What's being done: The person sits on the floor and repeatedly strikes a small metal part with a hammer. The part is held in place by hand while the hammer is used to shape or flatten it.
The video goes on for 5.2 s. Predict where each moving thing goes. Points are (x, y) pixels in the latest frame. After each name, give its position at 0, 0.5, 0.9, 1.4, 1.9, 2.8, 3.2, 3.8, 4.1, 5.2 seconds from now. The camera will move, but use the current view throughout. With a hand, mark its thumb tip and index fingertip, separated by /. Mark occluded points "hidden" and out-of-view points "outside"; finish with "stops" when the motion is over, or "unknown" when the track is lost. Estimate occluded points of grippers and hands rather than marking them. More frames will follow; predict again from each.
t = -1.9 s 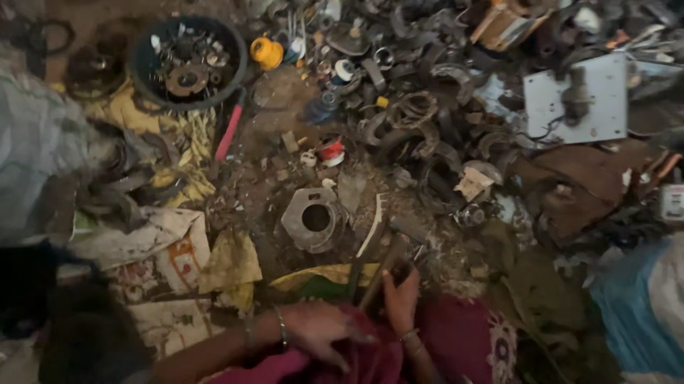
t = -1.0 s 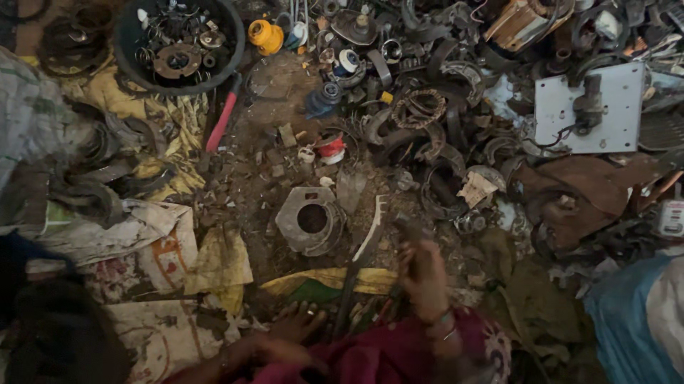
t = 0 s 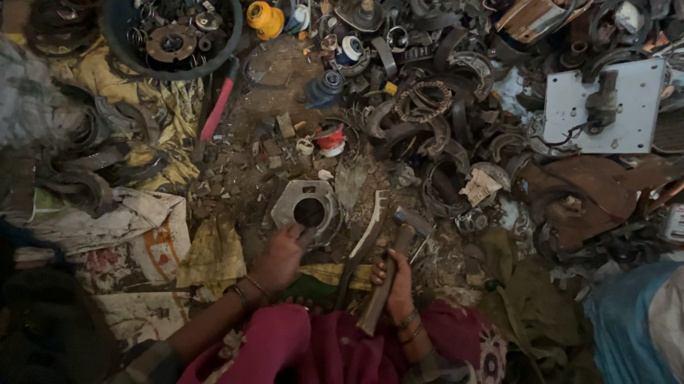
wooden-handled hammer: (399, 252) (402, 255) (383, 248) (382, 250) (358, 241) (407, 248) (378, 246) (377, 252) (405, 261) (409, 256)
curved metal brake shoe: (330, 217) (329, 213) (326, 212) (327, 212) (326, 211) (326, 214) (324, 211) (317, 212) (321, 210) (323, 204)
left hand: (295, 256)/(312, 230) (304, 250)/(308, 237) (300, 252)/(300, 245) (302, 252)/(298, 254) (296, 250)/(294, 250) (299, 252)/(296, 249) (294, 252)/(293, 251) (295, 245)/(286, 252) (306, 247)/(301, 246) (303, 247)/(302, 245)
right hand: (392, 251)/(389, 258) (396, 255)/(392, 259) (361, 279)/(374, 266) (361, 284)/(375, 273) (347, 271)/(355, 260) (374, 266)/(394, 251) (364, 284)/(379, 269) (366, 287)/(388, 269) (373, 282)/(385, 267) (380, 288)/(393, 278)

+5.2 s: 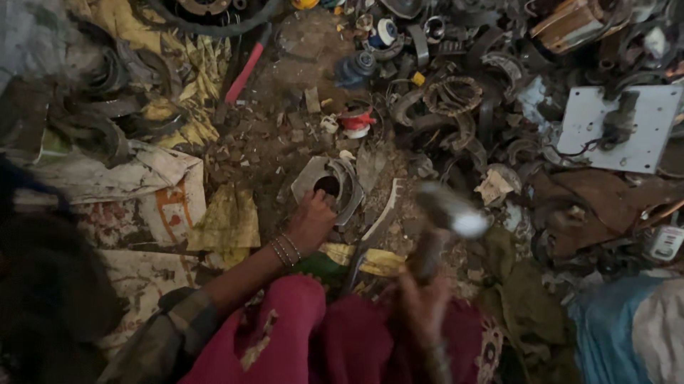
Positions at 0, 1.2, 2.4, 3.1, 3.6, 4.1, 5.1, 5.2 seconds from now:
wooden-handled hammer: (432, 243) (412, 249) (410, 248) (427, 254) (382, 252) (368, 242) (476, 264) (486, 281)
right hand: (401, 272)/(413, 263) (387, 281)/(395, 270) (391, 282)/(406, 267) (398, 283)/(409, 271) (368, 278)/(385, 264) (362, 274)/(373, 264) (430, 275)/(446, 265) (428, 277)/(443, 268)

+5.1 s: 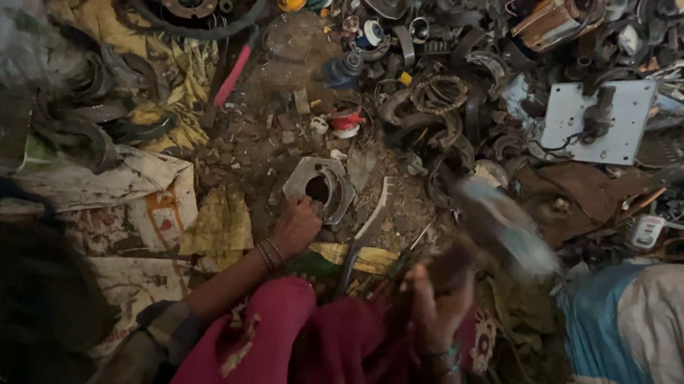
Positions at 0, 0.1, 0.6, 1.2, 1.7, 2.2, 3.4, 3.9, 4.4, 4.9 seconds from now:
wooden-handled hammer: (466, 256) (476, 272) (423, 228) (371, 237) (363, 239) (360, 241) (439, 252) (370, 228) (358, 238) (384, 240)
curved metal brake shoe: (336, 188) (336, 187) (341, 189) (327, 192) (327, 186) (337, 195) (335, 193) (327, 185) (323, 192) (303, 207)
left hand: (309, 229)/(306, 224) (311, 226)/(307, 224) (305, 228)/(301, 228) (298, 235)/(294, 226) (324, 225)/(319, 198) (308, 229)/(318, 206) (316, 231)/(316, 231) (310, 238)/(309, 230) (303, 227)/(306, 202) (297, 206)/(299, 202)
right hand: (421, 268)/(437, 258) (419, 270)/(434, 260) (398, 259)/(410, 251) (362, 272)/(373, 261) (356, 265)/(362, 254) (355, 268)/(358, 254) (407, 265)/(419, 249) (364, 262)/(376, 252) (351, 260)/(361, 250) (374, 247)/(372, 249)

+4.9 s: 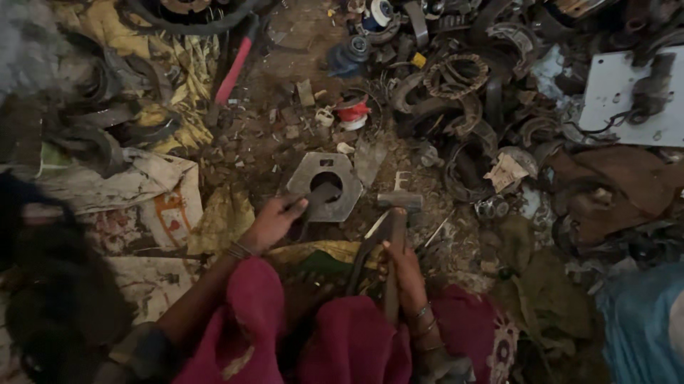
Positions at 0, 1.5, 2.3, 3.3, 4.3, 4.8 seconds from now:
wooden-handled hammer: (398, 237) (396, 233) (397, 233) (381, 222) (466, 230) (396, 230)
curved metal brake shoe: (312, 203) (340, 177) (351, 186) (346, 192) (352, 191) (348, 187)
left hand: (306, 202)/(309, 197) (329, 219)/(336, 185) (346, 213)/(341, 177) (330, 213)/(338, 179) (335, 217)/(348, 186) (332, 210)/(341, 181)
right hand: (386, 244)/(385, 246) (384, 241)/(385, 243) (383, 244)/(385, 247) (372, 252)/(380, 245) (421, 247)/(448, 228) (382, 261)/(398, 239)

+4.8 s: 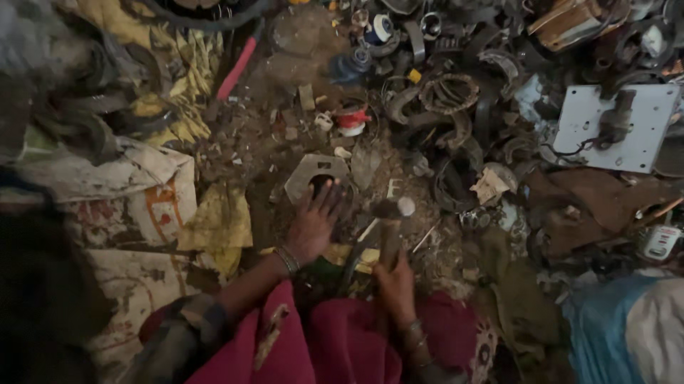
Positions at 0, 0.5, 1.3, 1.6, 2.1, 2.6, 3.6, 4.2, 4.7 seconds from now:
wooden-handled hammer: (389, 237) (406, 243) (369, 228) (397, 237) (424, 256) (433, 247) (365, 234) (388, 244) (416, 257)
left hand: (329, 215)/(340, 188) (331, 218)/(341, 185) (324, 218)/(325, 205) (343, 224)/(344, 181) (329, 233)/(327, 207) (326, 225)/(322, 219) (327, 225)/(332, 207) (330, 235)/(335, 200) (321, 234)/(327, 215)
right hand: (375, 266)/(390, 246) (379, 265)/(396, 241) (361, 258)/(377, 240) (380, 264)/(401, 245) (388, 272)/(410, 253) (403, 268)/(423, 251) (362, 263)/(374, 242) (372, 271)/(392, 251) (385, 276)/(405, 260)

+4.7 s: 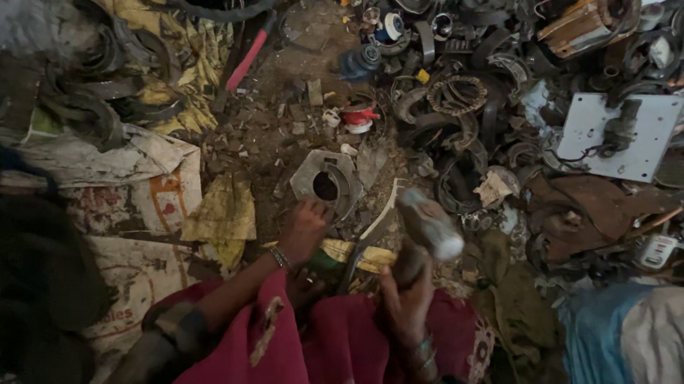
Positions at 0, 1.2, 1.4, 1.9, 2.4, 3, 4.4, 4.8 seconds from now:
wooden-handled hammer: (416, 252) (449, 247) (437, 258) (422, 241) (453, 256) (454, 252) (446, 255) (446, 255)
curved metal brake shoe: (344, 186) (341, 184) (341, 183) (346, 185) (353, 186) (357, 186) (341, 182) (337, 198)
curved machete: (376, 224) (376, 224) (376, 224) (376, 224) (376, 224) (376, 224) (389, 224) (433, 209)
left hand: (320, 226)/(327, 207) (323, 220)/(327, 206) (322, 225)/(323, 217) (322, 223)/(328, 204) (329, 226)/(337, 199) (330, 237)/(343, 210) (328, 192)/(329, 170) (319, 209)/(327, 185)
right hand: (384, 269)/(404, 254) (413, 271)/(435, 253) (397, 266)/(422, 248) (404, 253)/(409, 252) (432, 253)/(433, 253) (443, 247)/(470, 245) (368, 257)/(361, 256) (374, 254)/(381, 249)

